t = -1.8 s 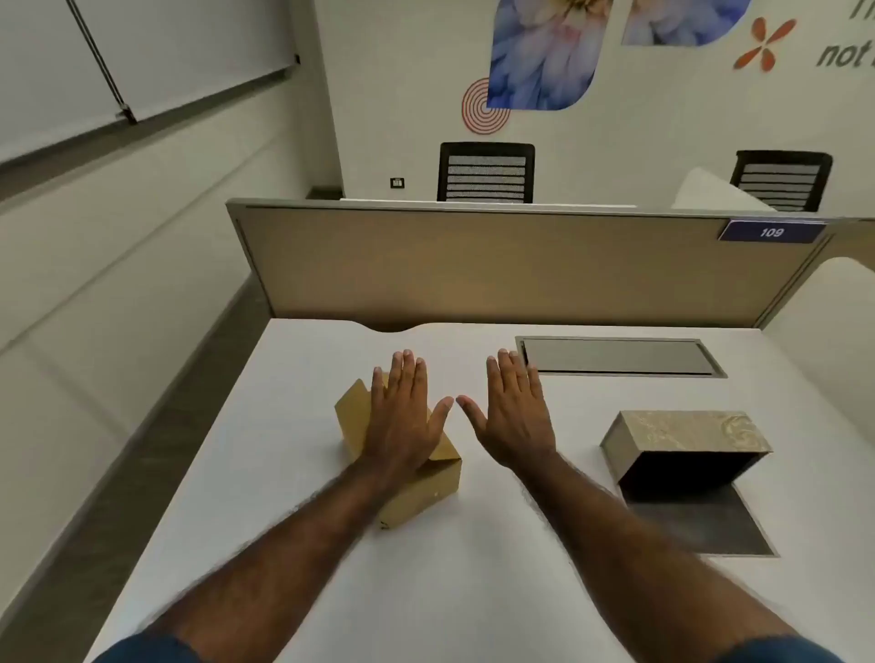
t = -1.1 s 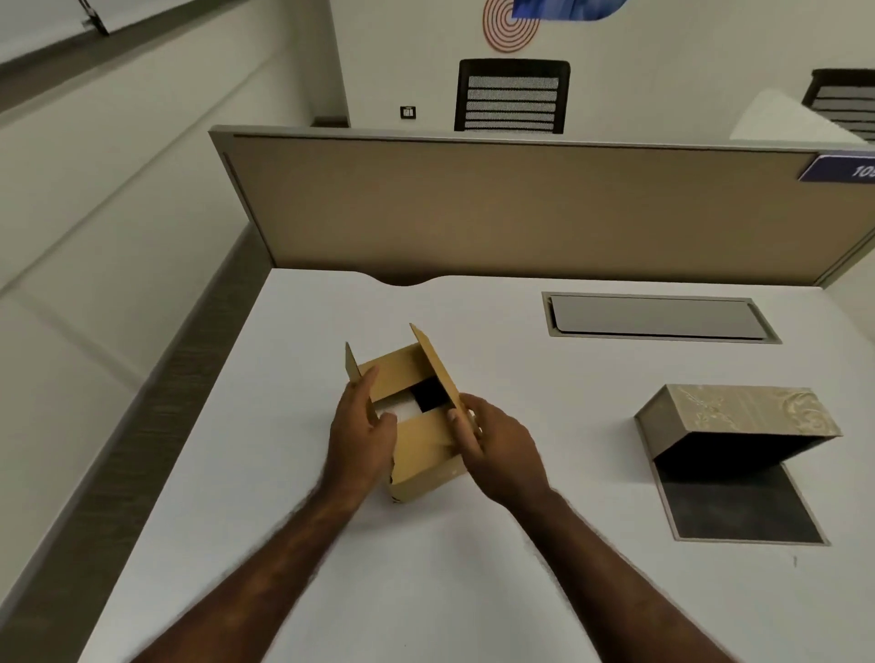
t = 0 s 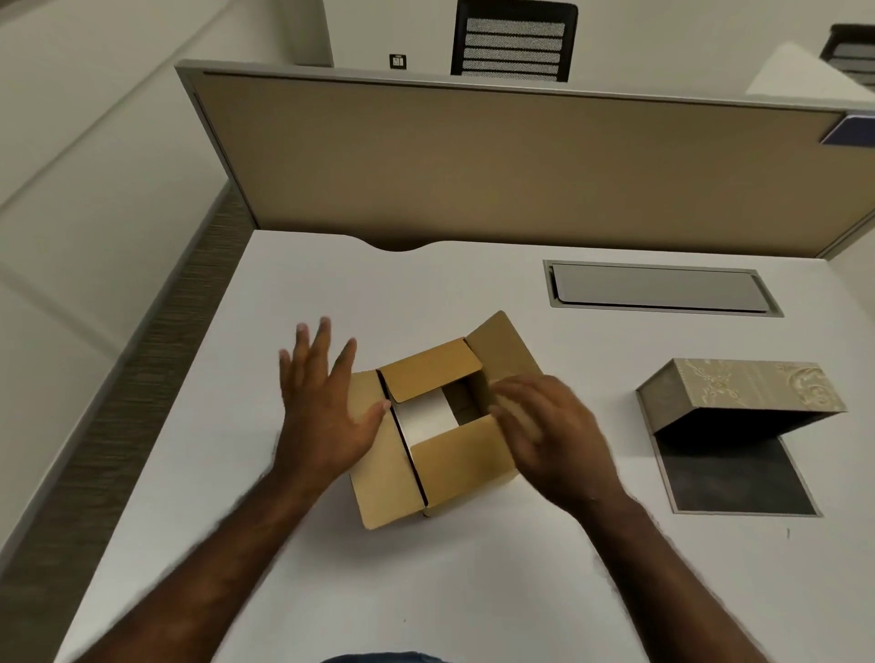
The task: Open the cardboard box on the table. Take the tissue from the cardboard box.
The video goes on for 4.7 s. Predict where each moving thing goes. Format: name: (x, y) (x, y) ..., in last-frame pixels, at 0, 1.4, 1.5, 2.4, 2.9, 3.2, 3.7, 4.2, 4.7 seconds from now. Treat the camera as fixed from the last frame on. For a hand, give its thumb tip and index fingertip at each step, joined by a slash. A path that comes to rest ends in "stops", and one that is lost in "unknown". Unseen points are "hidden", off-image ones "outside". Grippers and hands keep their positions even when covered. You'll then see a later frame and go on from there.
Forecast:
brown cardboard box: (437, 427) (454, 437) (454, 438) (457, 439) (456, 438) (457, 438) (453, 438) (426, 425) (426, 425)
stack of white tissues: (425, 417) (425, 417) (425, 417) (415, 428) (419, 425) (424, 425) (445, 399) (625, 396) outside
left hand: (391, 401)/(356, 339) (382, 387)/(376, 372) (383, 387)/(379, 372) (382, 386)/(375, 373) (380, 385)/(373, 370) (381, 384)/(375, 369) (366, 373)/(368, 360) (525, 396)/(522, 391) (698, 481)/(649, 448)
right hand: (501, 410)/(498, 383) (468, 422)/(475, 403) (442, 420)/(457, 422) (417, 431)/(436, 431) (417, 420)/(435, 429) (416, 413)/(423, 426) (438, 382)/(435, 382) (563, 341)/(545, 342) (728, 397)/(708, 382)

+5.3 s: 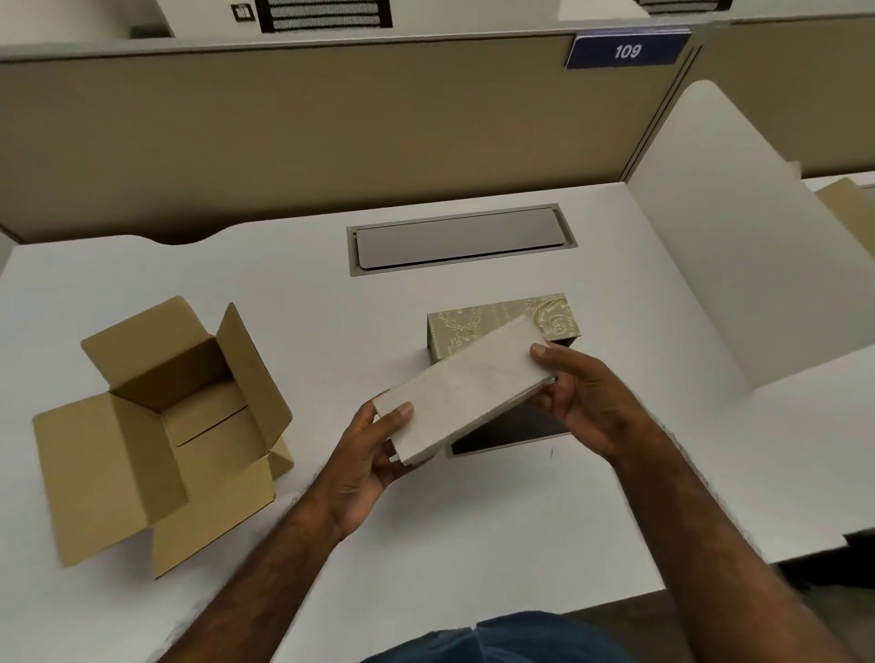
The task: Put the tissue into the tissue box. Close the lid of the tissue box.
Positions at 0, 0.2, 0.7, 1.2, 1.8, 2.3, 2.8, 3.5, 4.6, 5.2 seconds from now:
stack of white tissues: (465, 388) (492, 396) (532, 395) (533, 391) (534, 391) (536, 391) (548, 395) stops
beige patterned tissue box: (500, 335) (500, 335) (500, 335) (500, 335) (500, 335) (500, 335) (500, 335) (508, 363) (510, 381) (511, 390)
left hand: (412, 414)/(409, 395) (446, 405)/(434, 395) (484, 392)/(467, 388) (483, 389)/(468, 385) (465, 392)/(466, 394) (466, 393)/(464, 389) (432, 357)/(440, 354) (455, 390)/(446, 384) (476, 433)/(453, 410) (474, 447)/(451, 424)
right hand: (534, 351)/(521, 340) (545, 384)/(535, 369) (567, 393)/(561, 382) (568, 387)/(563, 375) (568, 380)/(561, 373) (581, 362)/(568, 360) (594, 323)/(587, 319) (578, 364)/(585, 344) (569, 412)/(594, 340) (562, 434)/(591, 379)

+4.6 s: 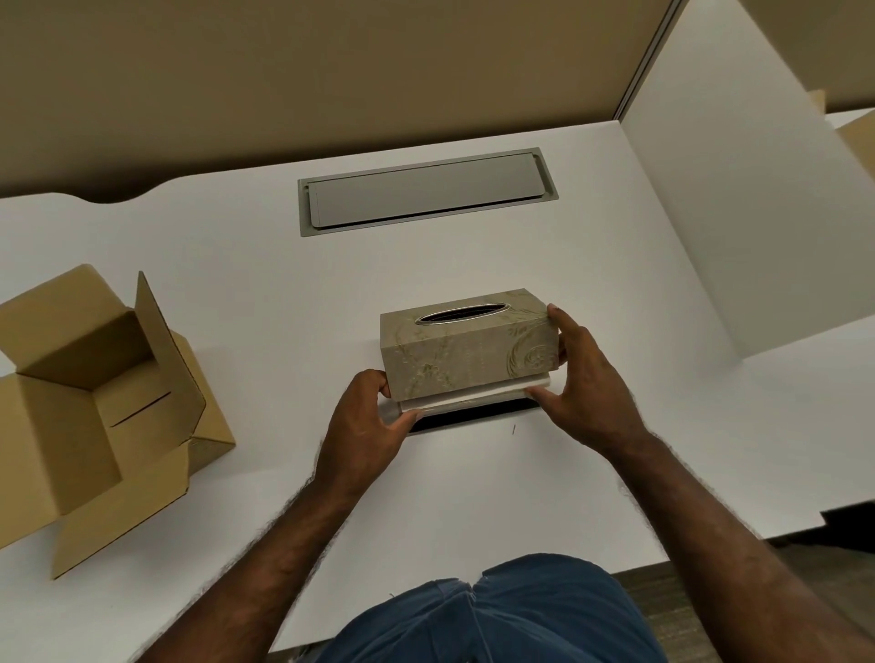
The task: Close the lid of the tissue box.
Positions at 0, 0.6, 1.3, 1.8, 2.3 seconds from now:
beige patterned tissue box: (469, 353) (472, 362) (466, 362) (422, 305) (413, 285)
left hand: (422, 414)/(396, 388) (421, 428)/(399, 402) (399, 420)/(394, 409) (386, 359)/(377, 330) (366, 320)/(351, 292)
right hand: (527, 389)/(557, 309) (519, 413)/(554, 352) (523, 398)/(535, 351) (472, 332)/(475, 285) (452, 317)/(465, 261)

